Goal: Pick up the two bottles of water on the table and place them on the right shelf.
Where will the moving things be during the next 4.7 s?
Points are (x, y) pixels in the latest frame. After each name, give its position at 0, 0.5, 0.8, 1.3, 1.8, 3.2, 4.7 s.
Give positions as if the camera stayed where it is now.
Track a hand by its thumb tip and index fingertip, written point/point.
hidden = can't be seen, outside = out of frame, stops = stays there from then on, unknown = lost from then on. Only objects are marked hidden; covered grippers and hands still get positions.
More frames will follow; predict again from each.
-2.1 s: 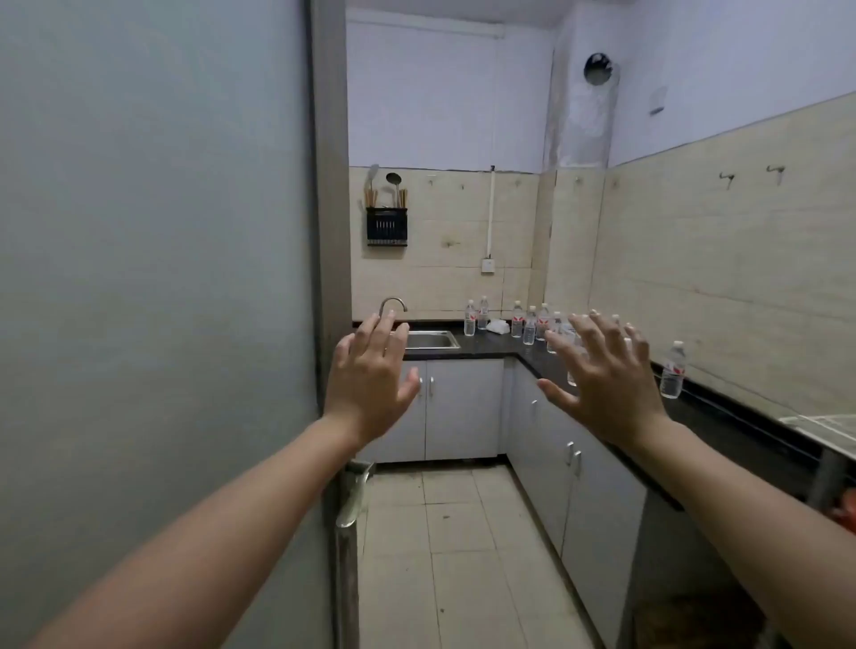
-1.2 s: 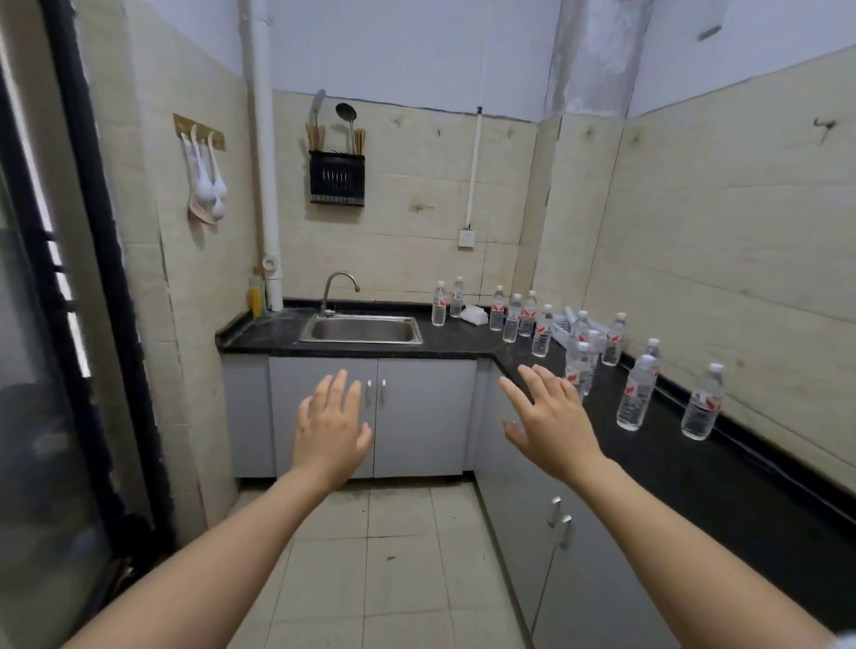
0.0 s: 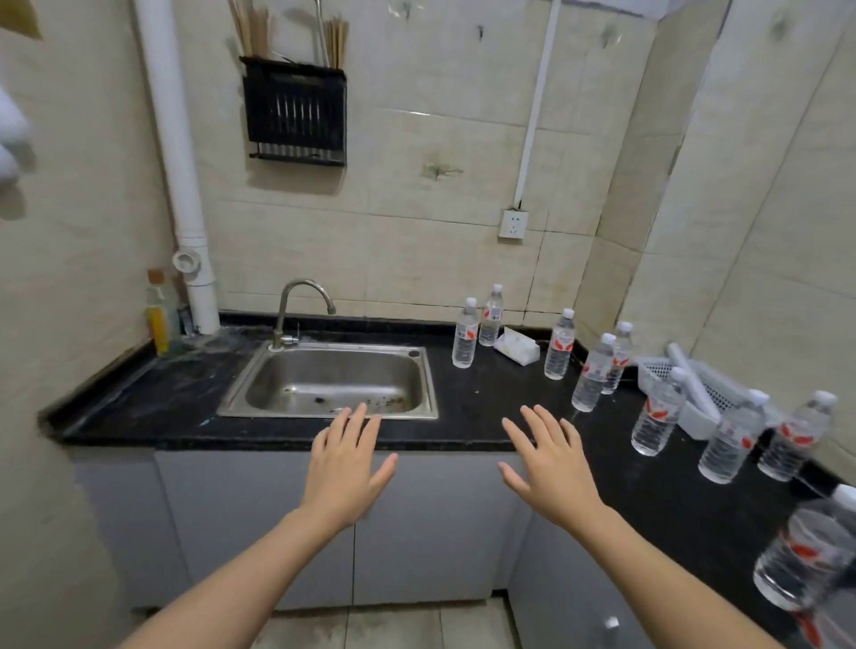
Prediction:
clear water bottle with red label: (465, 335) (465, 335) (465, 335) (465, 335) (465, 335) (487, 332) outside
clear water bottle with red label: (491, 317) (491, 317) (491, 317) (491, 317) (491, 317) (527, 331) outside
left hand: (393, 452)/(374, 411) (409, 332)/(401, 322) (446, 345)/(437, 344) (460, 360)/(449, 342) (470, 317)/(452, 303) (499, 322)/(491, 310) outside
right hand: (504, 466)/(510, 436) (502, 361)/(514, 365) (513, 361)/(525, 367) (503, 337)/(506, 320) (496, 313)/(502, 301) (518, 321)/(531, 311) outside

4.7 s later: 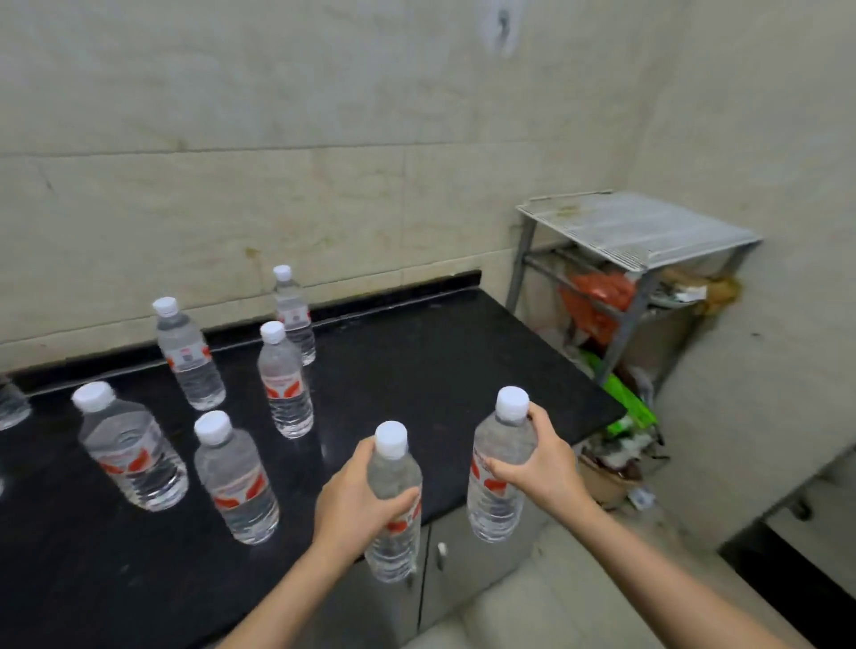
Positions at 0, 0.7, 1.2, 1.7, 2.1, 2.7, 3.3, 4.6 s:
clear water bottle with red label: (393, 504) (600, 376) (789, 351) (798, 241) (763, 183) (700, 141) (658, 145) (673, 144)
clear water bottle with red label: (500, 467) (707, 406) outside (854, 255) (810, 169) (704, 150) (668, 152) (694, 144)
left hand: (421, 491)/(392, 446) (623, 369)/(598, 338) (813, 346)/(762, 320) (808, 238)/(775, 212) (749, 168)/(733, 157) (688, 135)/(667, 120) (650, 138)/(628, 127) (630, 182)/(606, 166)
right hand: (485, 463)/(507, 403) (691, 398)/(726, 369) outside (844, 250)/outside (801, 163)/(825, 139) (695, 141)/(708, 121) (657, 144)/(667, 129) (662, 179)/(655, 161)

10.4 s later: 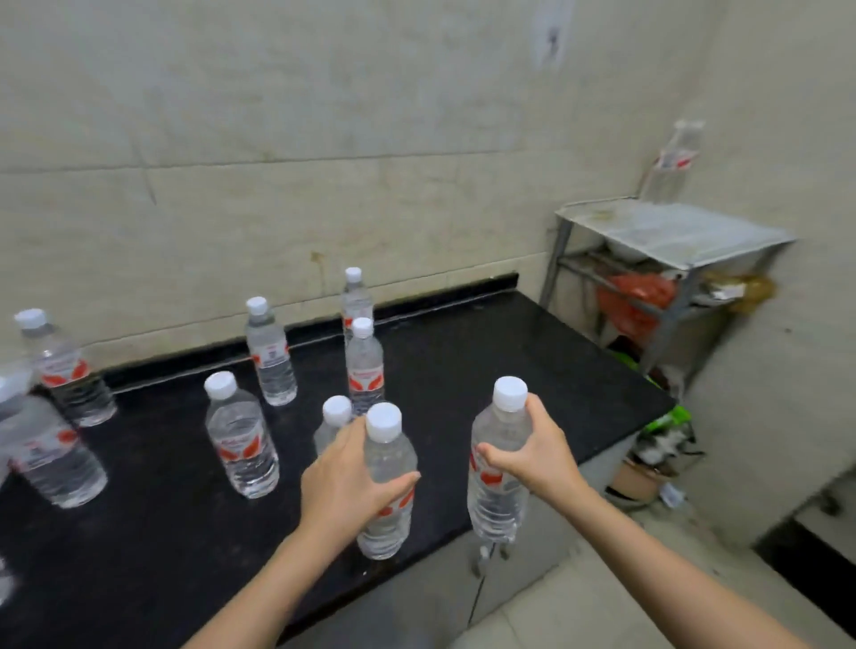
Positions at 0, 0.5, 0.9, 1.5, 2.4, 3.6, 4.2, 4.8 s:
clear water bottle with red label: (387, 483) (606, 396) (736, 354) (814, 209) (709, 171) (719, 152) hidden hidden
clear water bottle with red label: (500, 462) (779, 439) outside outside (741, 167) (745, 158) hidden hidden
left hand: (419, 465)/(382, 422) (646, 384)/(611, 350) (784, 345)/(748, 317) outside/(825, 168) (733, 154)/(709, 141) (680, 185)/(656, 173) (698, 311)/(680, 308) outside
right hand: (478, 446)/(499, 403) (761, 403)/(803, 380) outside outside (738, 148)/(741, 137) (702, 172)/(700, 155) (682, 265)/(653, 235) (612, 526)/(549, 490)

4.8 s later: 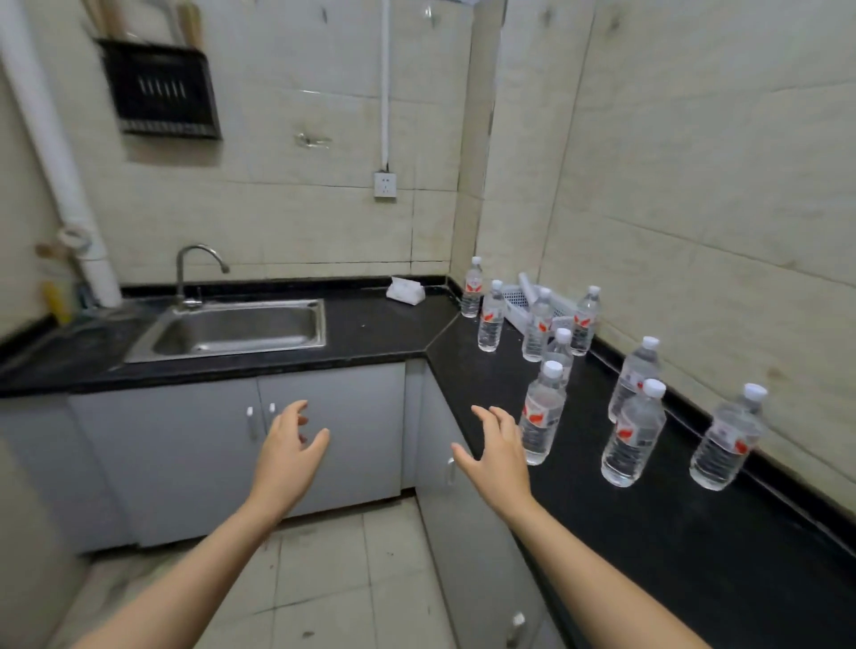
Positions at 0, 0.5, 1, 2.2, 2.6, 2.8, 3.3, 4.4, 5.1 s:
clear water bottle with red label: (472, 288) (472, 288) (472, 288) (470, 285) (472, 290) (469, 297) (467, 310) (503, 489) outside
clear water bottle with red label: (491, 317) (491, 317) (491, 317) (493, 316) (494, 316) (494, 315) (495, 329) (458, 616) outside
left hand: (325, 430)/(307, 402) (332, 338)/(319, 323) (349, 300)/(343, 293) (471, 285)/(465, 274) (476, 284)/(471, 274) (473, 289)/(473, 280) (464, 305)/(476, 294) (481, 476)/(537, 486) outside
right hand: (453, 441)/(473, 402) (424, 345)/(440, 327) (440, 301)/(459, 296) (483, 309)/(503, 301) (485, 310)/(505, 303) (484, 307)/(506, 302) (490, 320)/(511, 316) (463, 598)/(495, 620) unknown

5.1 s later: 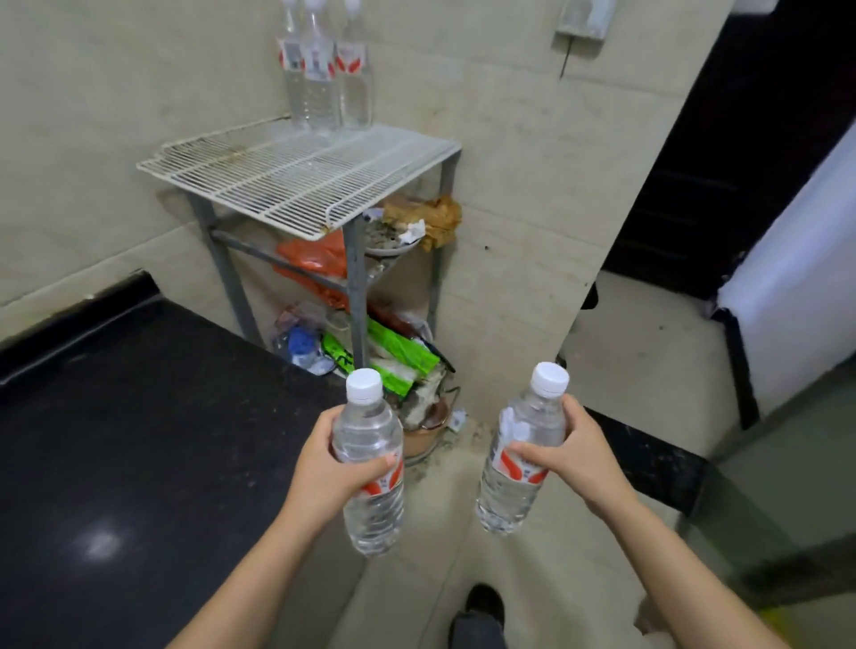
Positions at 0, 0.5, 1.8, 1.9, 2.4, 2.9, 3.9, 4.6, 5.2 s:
clear water bottle with red label: (369, 464) (488, 214) (378, 72) (373, 71) (365, 68) (369, 65) (371, 71) (371, 71) hidden
clear water bottle with red label: (520, 451) (559, 229) (414, 68) (403, 67) (385, 68) (388, 68) (392, 66) (392, 66) hidden
left hand: (396, 467)/(367, 414) (506, 218)/(456, 188) (384, 68)/(349, 53) (379, 66)/(343, 52) (371, 67)/(344, 45) (373, 64)/(344, 37) (369, 102)/(331, 88) (380, 181)/(334, 176) outside
right hand: (510, 449)/(526, 401) (553, 227)/(568, 180) (405, 49)/(414, 27) (394, 48)/(403, 27) (378, 53)/(374, 29) (381, 57)/(378, 19) (400, 108)/(393, 82) (393, 169)/(361, 138) (495, 484)/(427, 480)

